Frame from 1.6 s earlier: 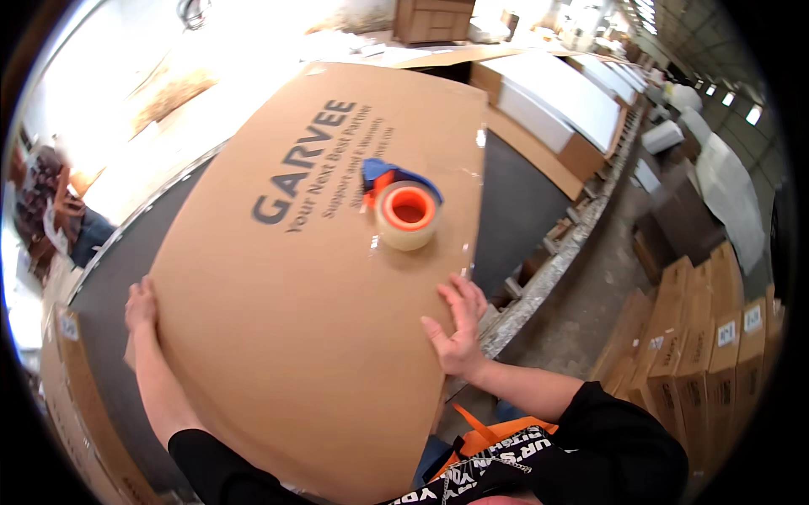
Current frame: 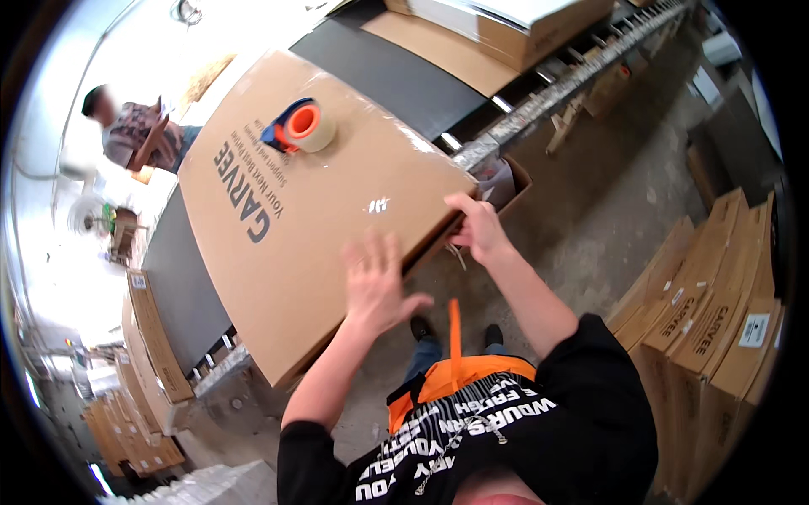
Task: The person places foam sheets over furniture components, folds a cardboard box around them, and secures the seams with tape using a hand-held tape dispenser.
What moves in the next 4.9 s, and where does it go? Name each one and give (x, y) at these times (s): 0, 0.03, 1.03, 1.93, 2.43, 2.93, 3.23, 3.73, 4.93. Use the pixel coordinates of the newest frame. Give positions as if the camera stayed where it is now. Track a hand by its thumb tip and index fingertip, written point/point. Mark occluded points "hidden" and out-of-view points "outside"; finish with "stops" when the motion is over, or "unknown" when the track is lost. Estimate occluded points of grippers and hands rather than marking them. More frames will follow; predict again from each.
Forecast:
large GARVEE cardboard box: (316, 215) (302, 218) (268, 244) (290, 244) (249, 300) (217, 348) (255, 308) (292, 233) (231, 361)
blue and orange tape dispenser: (300, 128) (300, 128) (376, 120) (447, 256) (397, 333) (332, 360) (379, 363) (467, 204) (276, 411)
left hand: (409, 288)/(383, 237) (407, 283)/(384, 232) (406, 266)/(393, 221) (395, 267)/(371, 225) (312, 362)/(268, 326) (305, 369)/(299, 346) (300, 367)/(297, 342) (286, 381)/(281, 359) (290, 382)/(297, 371)
right hand: (450, 199)/(446, 204) (447, 203)/(448, 200) (364, 128)/(342, 75) (452, 287)/(448, 265) (379, 359)/(373, 320) (321, 399)/(327, 384) (378, 383)/(376, 371) (479, 197)/(464, 190) (270, 426)/(280, 404)

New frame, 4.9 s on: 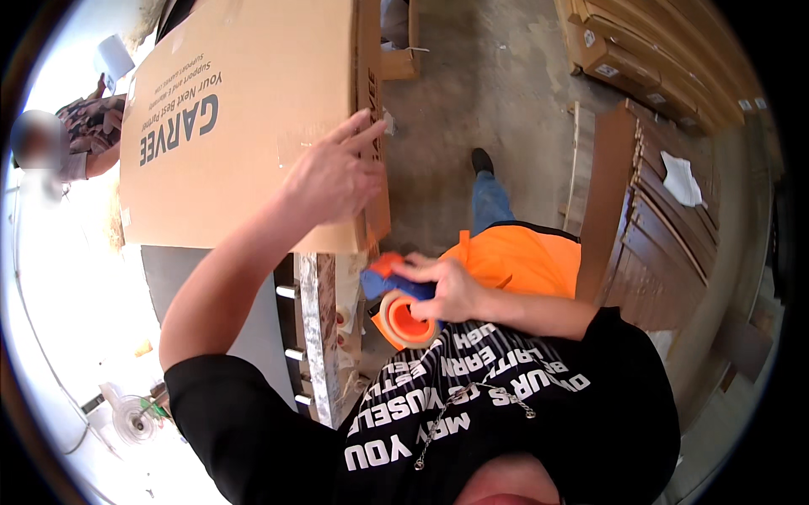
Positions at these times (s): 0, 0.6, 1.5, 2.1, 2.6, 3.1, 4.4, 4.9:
large GARVEE cardboard box: (253, 126) (262, 136) (249, 94) (244, 50) (232, 62) (180, 70) stops
blue and orange tape dispenser: (402, 300) (437, 202) (472, 103) (382, 11) (430, 54) outside outside outside
left hand: (372, 187)/(369, 176) (354, 256)/(369, 195) (370, 56)/(361, 22) outside (333, 6)/(341, 16) outside outside outside
right hand: (412, 304)/(393, 258) (441, 217)/(426, 181) (487, 116)/(455, 94) (374, 5)/(345, 24) (448, 49)/(421, 63) outside outside outside

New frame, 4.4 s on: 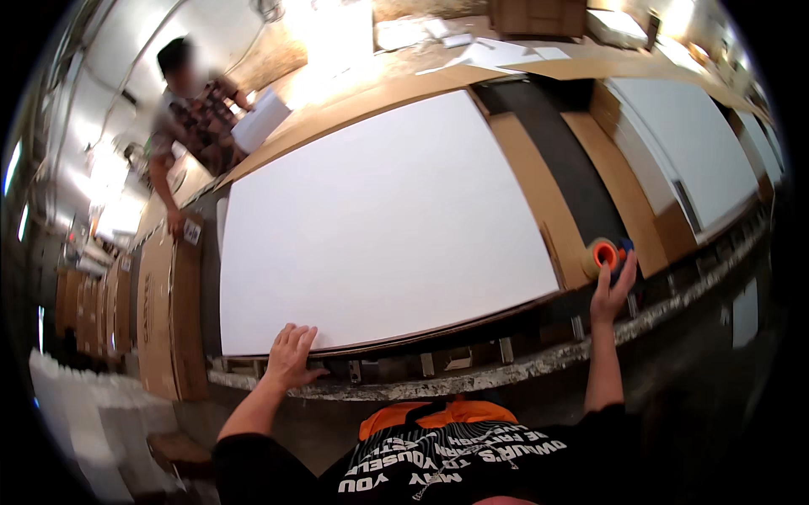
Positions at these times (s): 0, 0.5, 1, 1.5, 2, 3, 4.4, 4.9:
blue and orange tape dispenser: (604, 256) (588, 262) (588, 262) (588, 262) (588, 262) (588, 262) (594, 266) (462, 249)
large GARVEE cardboard box: (379, 227) (335, 242) (364, 218) (369, 215) (373, 202) (355, 262) (405, 255) (366, 255)
left hand: (325, 369)/(316, 328) (339, 359)/(330, 304) (388, 351)/(375, 291) (382, 365)/(382, 318) (379, 368)/(384, 314) (373, 371)/(376, 350) (410, 333)/(428, 281) (398, 324)/(423, 284)
right hand: (600, 267)/(624, 253) (493, 295)/(494, 253) (379, 319)/(365, 280) (511, 72)/(514, 88) (497, 55)/(502, 58) (461, 334)/(468, 281) (575, 266)/(591, 275) (480, 248)/(477, 217)

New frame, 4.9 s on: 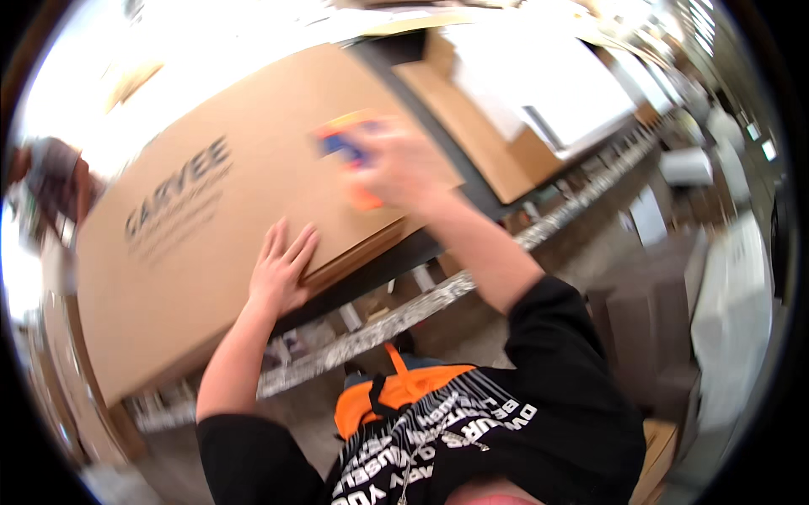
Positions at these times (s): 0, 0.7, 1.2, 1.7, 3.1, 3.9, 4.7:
blue and orange tape dispenser: (354, 158) (375, 298) (196, 357) (214, 402) (143, 410) (129, 424) (135, 394)
large GARVEE cardboard box: (253, 215) (241, 226) (199, 262) (189, 272) (156, 288) stops
left hand: (304, 284)/(316, 233) (302, 288)/(307, 239) (191, 357)/(177, 313) (187, 360)/(175, 333) (153, 378)/(135, 361) (130, 393)/(142, 390) (124, 389)/(124, 389)
right hand: (368, 169)/(357, 142) (349, 306)/(357, 291) (252, 323)/(238, 280) (247, 379)/(258, 361) (171, 405)/(174, 395) (169, 416)/(144, 421) (194, 373)/(171, 372)

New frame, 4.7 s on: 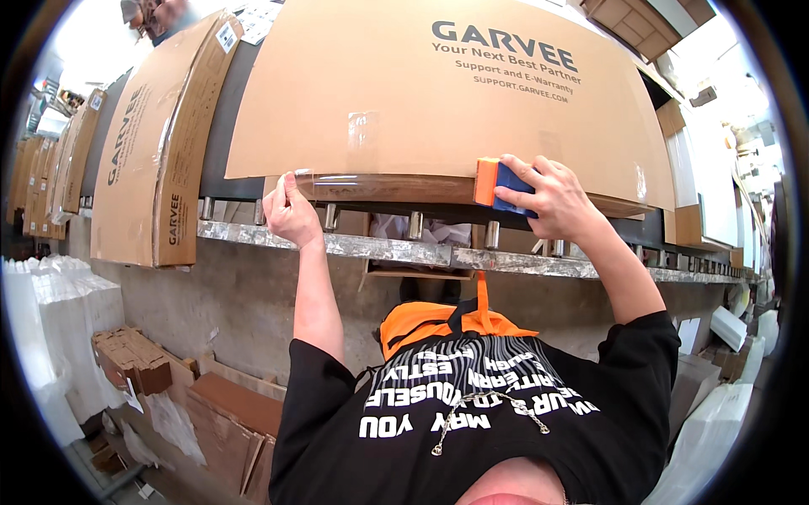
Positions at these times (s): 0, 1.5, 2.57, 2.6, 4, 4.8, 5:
blue and orange tape dispenser: (508, 187) (646, 221) (630, 176) (631, 178) (407, 210) stops
large GARVEE cardboard box: (442, 101) (537, 132) (416, 100) (417, 97) (433, 107) (454, 177) (422, 208)
left hand: (291, 174)/(284, 176) (618, 212)/(619, 169) (349, 192)/(322, 137) (348, 187)/(322, 133) (561, 186)/(552, 152) (453, 280)/(438, 230) (411, 345)/(391, 277)
right hand: (536, 212)/(503, 194) (630, 221)/(630, 215) (646, 205)/(636, 191) (649, 210)/(639, 198) (592, 67)/(594, 66) (618, 197)/(617, 196) (587, 260)/(591, 262)

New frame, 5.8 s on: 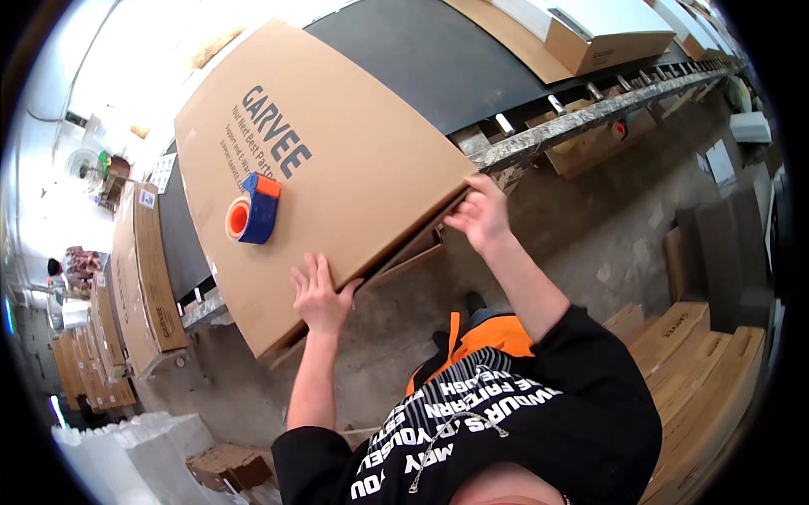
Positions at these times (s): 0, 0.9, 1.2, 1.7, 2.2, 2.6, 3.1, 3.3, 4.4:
blue and orange tape dispenser: (253, 211) (302, 166) (413, 119) (399, 123) (456, 248) (444, 250) (505, 281) (484, 289) (289, 364)
large GARVEE cardboard box: (316, 189) (274, 173) (262, 186) (265, 203) (279, 205) (289, 195) (293, 179) (280, 198) (227, 250)
left hand: (350, 283)/(321, 254) (424, 227)/(413, 184) (415, 236)/(403, 182) (385, 247)/(372, 202) (376, 256)/(363, 211) (381, 256)/(359, 209) (425, 209)/(389, 155) (402, 225)/(372, 170) (276, 335)/(225, 307)
right hand: (476, 186)/(454, 193) (298, 175)/(306, 172) (428, 116)/(425, 112) (395, 114)/(384, 98) (449, 242)/(454, 225) (453, 273)/(456, 260) (507, 292)/(504, 272) (486, 299)/(487, 277) (279, 361)/(287, 348)

